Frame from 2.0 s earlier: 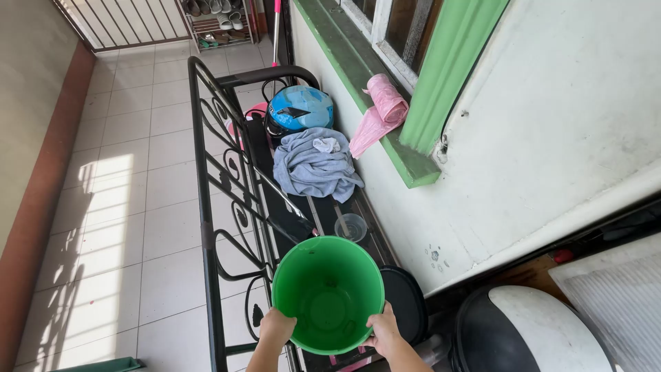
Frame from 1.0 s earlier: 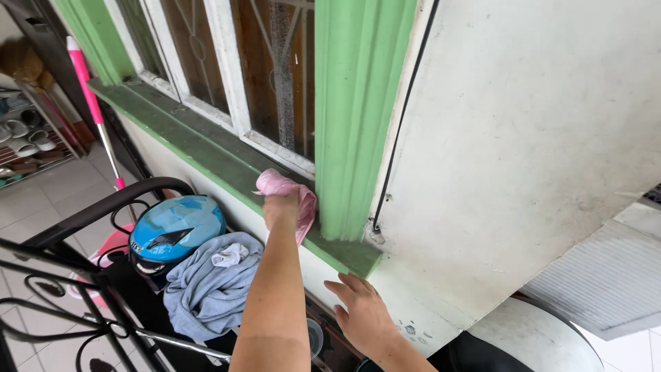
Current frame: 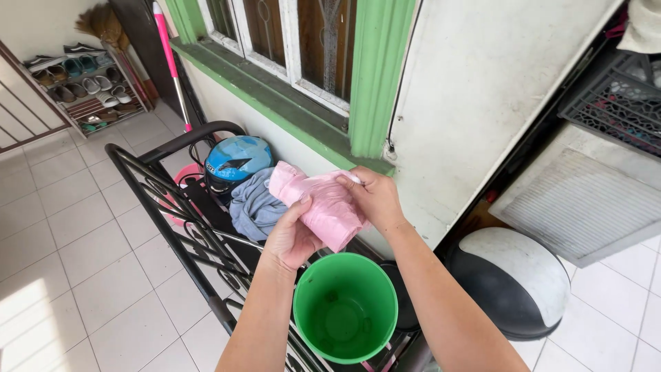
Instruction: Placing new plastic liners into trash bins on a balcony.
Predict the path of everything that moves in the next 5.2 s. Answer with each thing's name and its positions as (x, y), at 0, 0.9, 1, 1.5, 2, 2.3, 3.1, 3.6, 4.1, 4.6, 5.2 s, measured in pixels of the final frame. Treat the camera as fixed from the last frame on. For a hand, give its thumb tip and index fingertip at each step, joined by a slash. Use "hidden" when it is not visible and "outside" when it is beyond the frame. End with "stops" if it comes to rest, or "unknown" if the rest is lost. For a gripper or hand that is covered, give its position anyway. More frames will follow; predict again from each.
roll of pink plastic liners: (315, 204) (365, 246) (358, 257) (334, 258) (358, 268) (352, 261) (245, 207) (312, 295) stops
pink plastic liner bag: hidden (350, 317) (351, 316) (385, 269) (339, 290) (323, 306) (389, 299) (365, 274) (372, 258) (378, 268) (373, 258)
left hand: (306, 198)/(322, 192) (382, 242)/(375, 216) (361, 233)/(365, 215) (337, 239)/(353, 214) (352, 249)/(369, 212) (361, 238)/(348, 195) (261, 174)/(248, 155) (382, 250)/(383, 237) (381, 213)/(382, 209) (384, 226)/(387, 230) (352, 196)/(364, 203)
right hand: (339, 179)/(346, 183) (359, 268)/(364, 239) (373, 252)/(373, 234) (416, 238)/(414, 237) (390, 244)/(386, 249) (366, 252)/(367, 250) (474, 244)/(472, 254) (458, 232)/(451, 234) (418, 257)/(417, 259) (449, 245)/(440, 250) (441, 253)/(468, 253)

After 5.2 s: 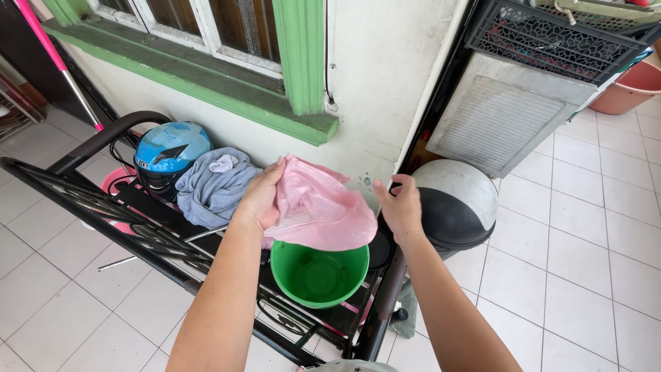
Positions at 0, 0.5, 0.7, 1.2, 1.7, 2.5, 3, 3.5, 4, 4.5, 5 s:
pink plastic liner bag: (320, 207) (325, 194) (337, 205) (306, 247) (291, 259) (273, 225) (290, 223) (292, 225) (285, 237) (294, 229) (304, 216)
left hand: (282, 158)/(296, 161) (260, 131)/(271, 133) (230, 142)/(234, 149) (318, 189)/(329, 187) (324, 208)/(318, 195) (349, 194)/(341, 190) (340, 193)/(342, 194) (340, 204)/(336, 192) (312, 221)/(311, 215) (209, 203)/(217, 203) (237, 227)/(225, 196)
right hand: (375, 184)/(397, 178) (396, 212)/(381, 209) (429, 199)/(416, 196) (371, 219)/(374, 174) (370, 195)/(385, 200) (355, 190)/(351, 193) (350, 201)/(348, 195) (356, 202)/(358, 200) (371, 190)/(362, 192) (405, 215)/(393, 215) (392, 215)/(369, 190)

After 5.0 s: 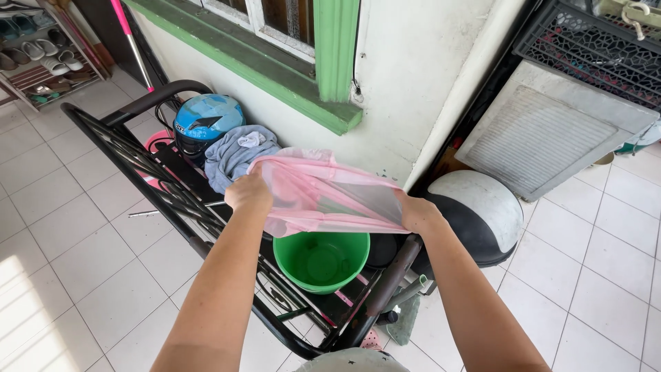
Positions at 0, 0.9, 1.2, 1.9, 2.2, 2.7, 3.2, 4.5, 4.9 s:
pink plastic liner bag: (325, 196) (324, 239) (311, 229) (282, 243) (287, 236) (294, 266) (293, 271) (274, 264) (291, 270)
left hand: (260, 190)/(256, 158) (256, 254)/(258, 245) (259, 242)/(245, 220) (356, 260)/(376, 239) (244, 285)/(243, 280) (277, 296)/(266, 285) (264, 284)/(242, 259) (234, 264)/(231, 270) (238, 263)/(239, 267)
right hand: (413, 218)/(397, 187) (398, 221)/(374, 202) (386, 227)/(368, 204) (297, 224)/(297, 214) (284, 226)/(295, 201) (294, 283)/(293, 253) (319, 291)/(318, 276) (280, 227)/(285, 229) (286, 223)/(291, 223)

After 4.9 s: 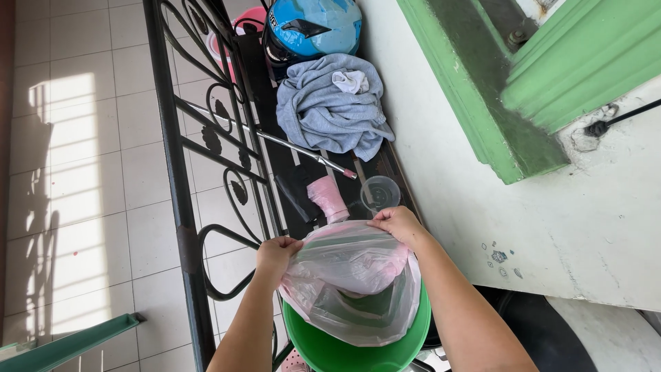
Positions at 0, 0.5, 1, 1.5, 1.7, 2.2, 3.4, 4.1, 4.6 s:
pink plastic liner bag: (351, 281) (345, 261) (348, 255) (356, 250) (356, 252) (353, 258) (359, 262) (352, 260) (347, 257)
left hand: (300, 243)/(299, 247) (292, 262)/(276, 269) (293, 276)/(292, 277) (301, 283)/(299, 285) (315, 306)/(314, 303) (328, 318)/(330, 311) (293, 275)/(297, 275) (337, 269)/(346, 257) (329, 258)/(328, 250)
right hand: (369, 223)/(375, 225) (400, 248)/(399, 240) (400, 248)/(420, 245) (427, 244)/(426, 246) (409, 287)/(415, 277) (402, 307)/(402, 296) (423, 263)/(426, 268) (349, 285)/(344, 281) (340, 268)/(344, 250)

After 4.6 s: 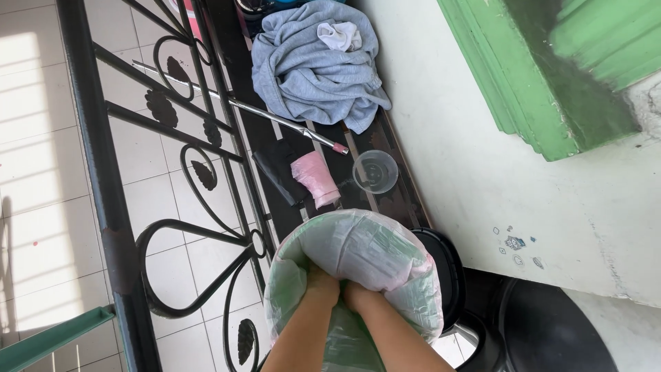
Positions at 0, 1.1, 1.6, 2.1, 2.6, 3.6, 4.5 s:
green plastic bin: (353, 292) (365, 333) (365, 276) outside outside outside outside
pink plastic liner bag: (353, 279) (370, 347) (368, 284) outside outside outside outside
left hand: (333, 281)/(331, 269) (289, 351)/(280, 328) (285, 285)/(274, 257) (488, 352)/(485, 305) outside outside outside
right hand: (346, 294)/(350, 271) (432, 370)/(434, 326) (434, 324)/(437, 280) outside outside outside outside

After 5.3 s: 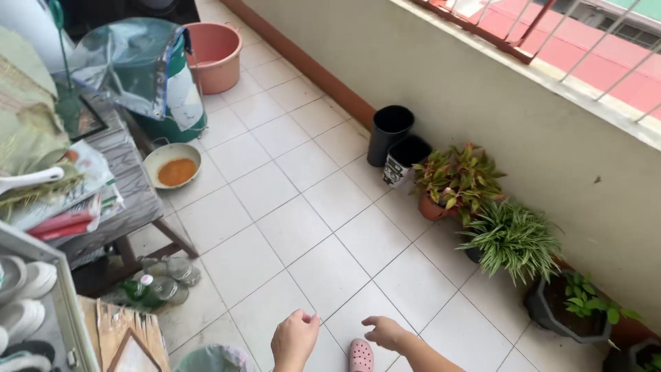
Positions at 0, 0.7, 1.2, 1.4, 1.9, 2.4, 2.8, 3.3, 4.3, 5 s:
tall black oval bin: (389, 133) (389, 133) (389, 133) (386, 144) (381, 148) (410, 126) (542, 159) outside outside outside
left hand: (316, 317)/(308, 325) (386, 131)/(385, 115) (366, 137)/(364, 131) (367, 147)/(361, 142) (362, 151)/(359, 149) (384, 111)/(382, 111) (543, 124)/(534, 134) outside outside unknown
right hand: (367, 335)/(362, 322) (420, 147)/(428, 145) (401, 155)/(408, 158) (394, 156)/(401, 161) (384, 155)/(395, 160) (384, 120)/(395, 109) (533, 134)/(544, 129) outside outside outside

